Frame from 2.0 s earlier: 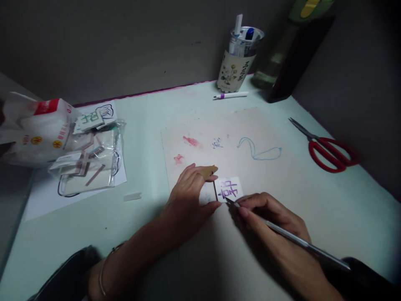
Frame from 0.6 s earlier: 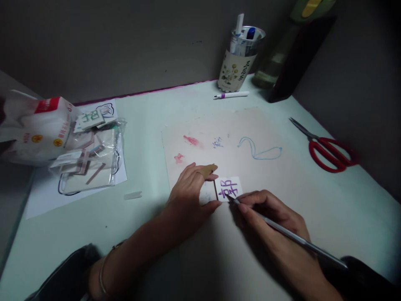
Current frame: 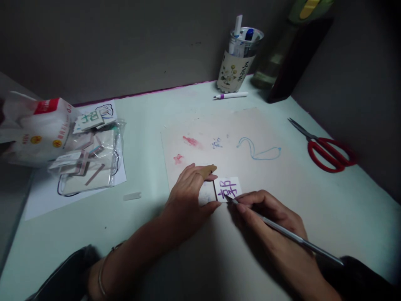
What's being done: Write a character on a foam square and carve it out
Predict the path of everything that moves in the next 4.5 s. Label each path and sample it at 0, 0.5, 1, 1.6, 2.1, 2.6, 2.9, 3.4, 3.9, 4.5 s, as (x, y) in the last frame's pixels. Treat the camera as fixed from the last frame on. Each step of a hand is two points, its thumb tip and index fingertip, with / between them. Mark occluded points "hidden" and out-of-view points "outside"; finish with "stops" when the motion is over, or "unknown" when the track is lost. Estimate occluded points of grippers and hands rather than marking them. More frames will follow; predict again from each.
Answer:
silver craft knife: (280, 228) (278, 226) (278, 226) (279, 227) (278, 226) (262, 208) (251, 209) (252, 208) (314, 170) (290, 168)
left hand: (218, 200)/(218, 170) (223, 201)/(215, 170) (224, 190)/(235, 169) (220, 187)/(240, 170) (216, 180)/(225, 160) (213, 180)/(225, 157) (204, 173)/(215, 151) (113, 206)/(88, 162) (233, 208)/(222, 157) (219, 195)/(226, 156)
right hand: (238, 204)/(239, 209) (237, 201)/(239, 207) (236, 202)/(238, 207) (238, 202)/(238, 207) (235, 201)/(237, 207) (234, 205)/(237, 177) (232, 201)/(234, 184) (231, 207)/(242, 189) (267, 164)/(259, 168) (255, 167)/(256, 174)

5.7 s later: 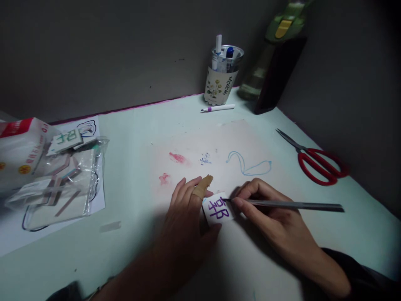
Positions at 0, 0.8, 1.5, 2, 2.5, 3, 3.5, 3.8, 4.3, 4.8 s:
white foam square with purple character: (217, 209) (216, 209) (216, 208) (217, 209) (217, 208) (218, 209) (217, 209) (218, 209) (226, 221) (219, 225)
silver craft knife: (283, 205) (282, 210) (283, 210) (284, 212) (284, 213) (284, 212) (285, 212) (285, 211) (271, 193) (336, 196)
left hand: (213, 218)/(211, 180) (213, 217)/(212, 181) (214, 217)/(212, 181) (214, 218)/(213, 182) (214, 217)/(211, 181) (213, 218)/(211, 181) (213, 217)/(211, 181) (214, 216)/(210, 180) (205, 235)/(221, 188) (226, 243)/(209, 184)
right hand: (235, 197)/(241, 205) (234, 200)/(240, 209) (235, 202)/(240, 210) (235, 201)/(240, 211) (236, 202)/(243, 214) (237, 203)/(244, 215) (239, 204)/(245, 216) (238, 203)/(245, 215) (236, 201)/(242, 211) (274, 189)/(272, 196)

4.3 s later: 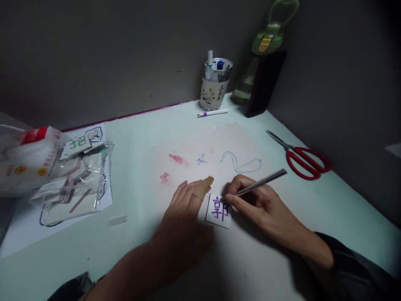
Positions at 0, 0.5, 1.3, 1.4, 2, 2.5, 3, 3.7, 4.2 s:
silver craft knife: (256, 185) (302, 183) (272, 245) (270, 243) (263, 243) (259, 246) (259, 246) (267, 242) (263, 240)
left hand: (202, 225)/(214, 182) (221, 232)/(204, 180) (210, 223)/(207, 184) (210, 222)/(207, 183) (207, 220)/(207, 186) (204, 221)/(206, 188) stops
right hand: (227, 193)/(233, 202) (257, 181)/(256, 187) (225, 221)/(225, 226) (224, 221)/(224, 226) (219, 221)/(220, 225) (218, 224)/(219, 230) (217, 224)/(220, 232) (222, 220)/(225, 230) (221, 220)/(222, 226)

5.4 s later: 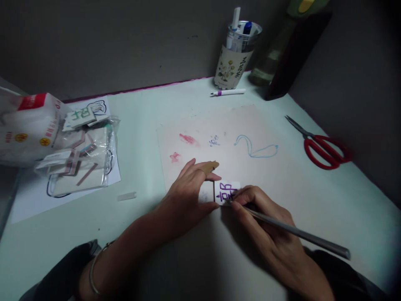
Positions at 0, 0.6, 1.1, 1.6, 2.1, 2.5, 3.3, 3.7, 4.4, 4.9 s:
silver craft knife: (284, 226) (285, 226) (286, 235) (281, 239) (287, 221) (290, 221) (288, 223) (284, 222) stops
right hand: (236, 204)/(239, 213) (237, 206)/(241, 217) (238, 205)/(244, 219) (238, 206)/(241, 218) (239, 196)/(242, 209) (242, 197)/(246, 210) (239, 201)/(246, 213) (238, 200)/(244, 210) stops

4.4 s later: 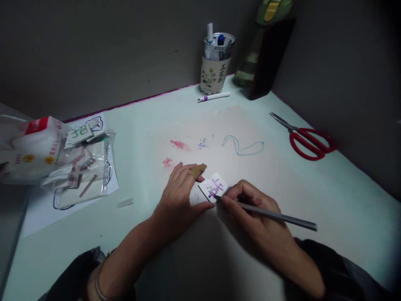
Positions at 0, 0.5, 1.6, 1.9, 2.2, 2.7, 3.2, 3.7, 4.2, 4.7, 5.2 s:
silver craft knife: (264, 212) (266, 212) (265, 211) (263, 210) (260, 207) (267, 204) (263, 209) (262, 210) (259, 212) (261, 211) (262, 208)
left hand: (212, 202)/(208, 168) (212, 201)/(208, 170) (211, 201)/(208, 170) (209, 200)/(208, 171) (209, 200)/(209, 172) (206, 198)/(207, 170) stops
right hand: (223, 196)/(229, 205) (225, 196)/(231, 206) (225, 196)/(230, 206) (224, 196)/(228, 204) (223, 193)/(225, 199) (226, 191)/(227, 197) (223, 194)/(226, 202) (222, 193)/(225, 200) (222, 194)/(225, 203) stops

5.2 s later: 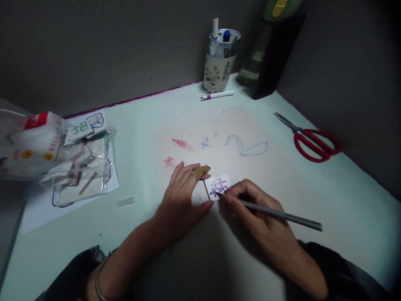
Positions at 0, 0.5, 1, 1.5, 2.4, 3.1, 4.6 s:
white foam square with purple character: (218, 186) (218, 186) (219, 187) (220, 188) (222, 186) (220, 188) (226, 182)
silver craft knife: (267, 210) (266, 209) (263, 207) (281, 210) (245, 198) (245, 200) (268, 197)
left hand: (209, 197)/(210, 171) (209, 197)/(209, 171) (204, 188)/(208, 165) (205, 182)/(216, 164) (210, 187)/(220, 159) (194, 172)/(199, 145) (209, 187)/(206, 162)
right hand: (227, 195)/(230, 204) (227, 195)/(230, 204) (226, 194)/(229, 203) (247, 182)/(238, 177) (228, 195)/(224, 173) (229, 196)/(226, 180) (235, 201)/(244, 182)

